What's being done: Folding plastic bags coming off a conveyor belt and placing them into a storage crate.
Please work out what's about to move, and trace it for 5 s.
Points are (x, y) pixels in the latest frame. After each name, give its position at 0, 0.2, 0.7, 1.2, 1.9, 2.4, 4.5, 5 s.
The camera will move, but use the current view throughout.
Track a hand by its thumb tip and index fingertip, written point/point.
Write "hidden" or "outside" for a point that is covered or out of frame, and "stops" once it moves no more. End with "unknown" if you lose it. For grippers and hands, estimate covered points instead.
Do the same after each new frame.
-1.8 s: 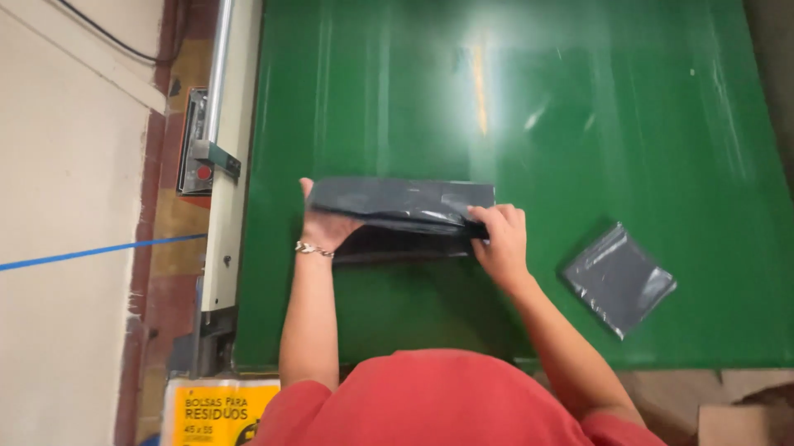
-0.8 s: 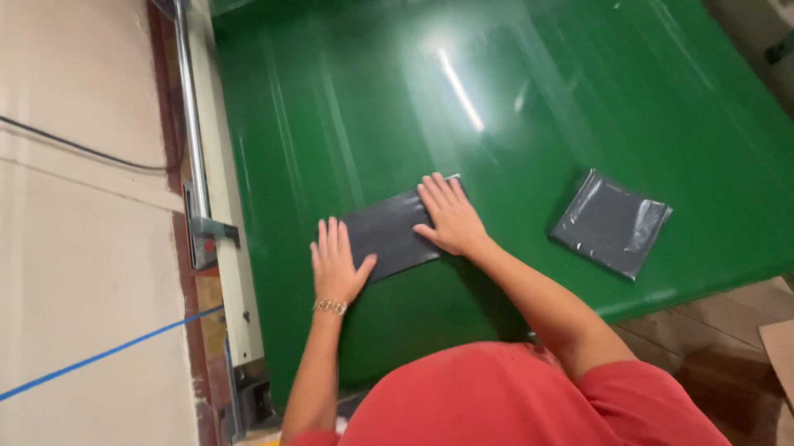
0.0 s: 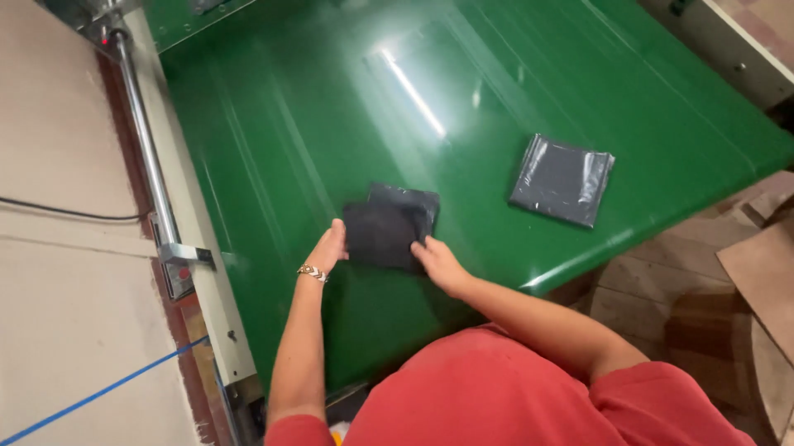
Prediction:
black plastic bag: (390, 229) (402, 225) (430, 223) (571, 174) (615, 198) outside hidden hidden
black plastic bag: (562, 180) (562, 180) (562, 180) (558, 179) (582, 202) outside hidden hidden
left hand: (337, 219)/(352, 239) (375, 218)/(361, 233) (408, 218)/(395, 217) (536, 160)/(523, 164) (600, 183)/(592, 171) outside unknown
right hand: (417, 243)/(414, 252) (418, 227)/(413, 230) (448, 241)/(467, 222) (591, 187)/(644, 151) (620, 208)/(674, 149) outside outside unknown

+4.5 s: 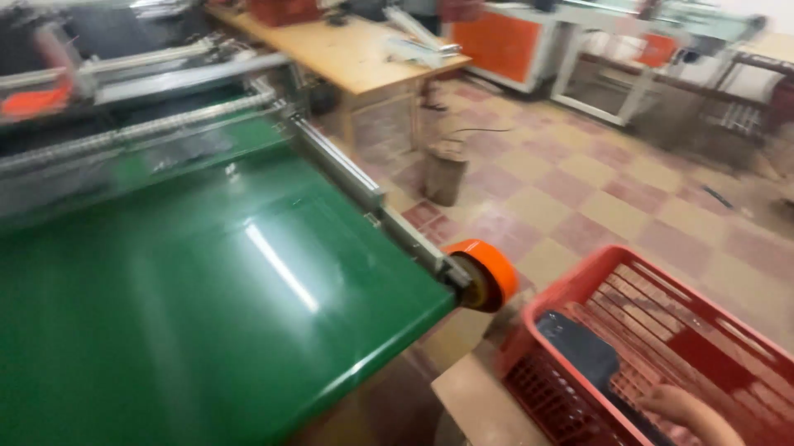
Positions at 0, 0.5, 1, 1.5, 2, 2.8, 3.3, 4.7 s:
black plastic bag: hidden hidden hidden outside outside (212, 288) (183, 275) (222, 276)

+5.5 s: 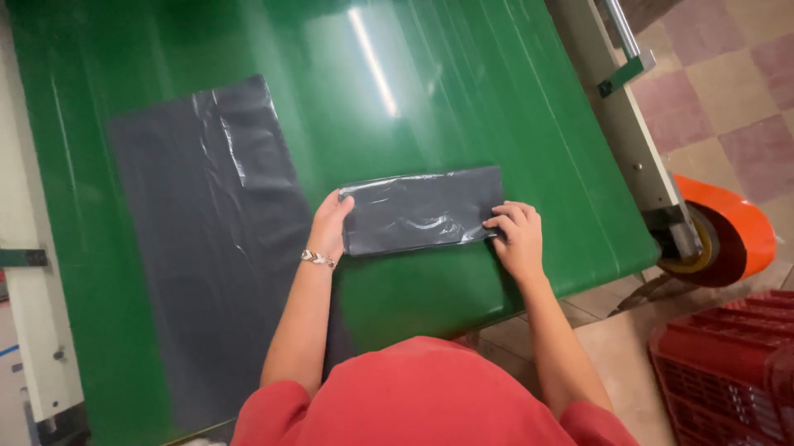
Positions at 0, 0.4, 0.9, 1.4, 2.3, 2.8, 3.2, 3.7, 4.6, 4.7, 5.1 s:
black plastic bag: (422, 211) (431, 212) (427, 215) (434, 256) (451, 228) stops
black plastic bag: (217, 254) (217, 254) (217, 254) (217, 254) (229, 245) (229, 251) (226, 250) (240, 278) (280, 231) (276, 231) (271, 257)
left hand: (346, 202)/(341, 192) (421, 217)/(410, 183) (392, 265)/(385, 238) (420, 241)/(426, 263) (365, 368)/(335, 327) (313, 362)/(305, 346) (217, 406)/(218, 388) (172, 441)/(169, 432) (215, 220)/(191, 205) (250, 243)/(240, 227) (120, 256)/(197, 238)
right hand: (492, 229)/(488, 228) (432, 217)/(430, 188) (459, 216)/(469, 182) (454, 295)/(436, 288) (368, 330)/(362, 319) (323, 354)/(296, 328) (279, 377)/(283, 375) (347, 361)/(336, 357) (291, 176)/(295, 138) (294, 174)/(301, 148) (285, 254)/(272, 252)

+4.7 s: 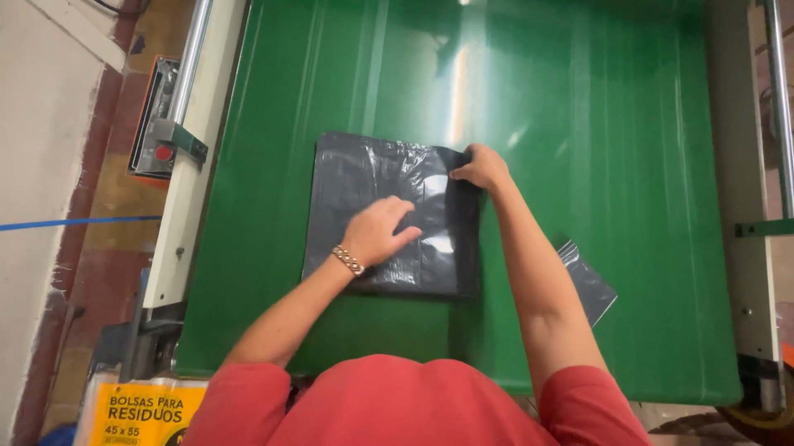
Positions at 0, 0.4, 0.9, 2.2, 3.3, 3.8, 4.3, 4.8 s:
black plastic bag: (586, 284) (586, 284) (586, 284) (586, 284) (586, 284) (562, 278) (558, 279) outside
black plastic bag: (393, 216) (388, 246) (386, 259) (404, 272) (563, 297) (575, 281) (563, 277) outside
left hand: (417, 225)/(408, 206) (303, 185)/(364, 197) (337, 240)/(313, 212) (372, 241)/(374, 258) (538, 269)/(521, 259) (562, 256)/(548, 250) (564, 256)/(561, 239) outside
right hand: (452, 176)/(467, 156) (451, 250)/(450, 244) (443, 295)/(443, 289) (417, 307)/(410, 310) (583, 330)/(624, 330) (589, 305)/(621, 303) (593, 315)/(629, 311) outside

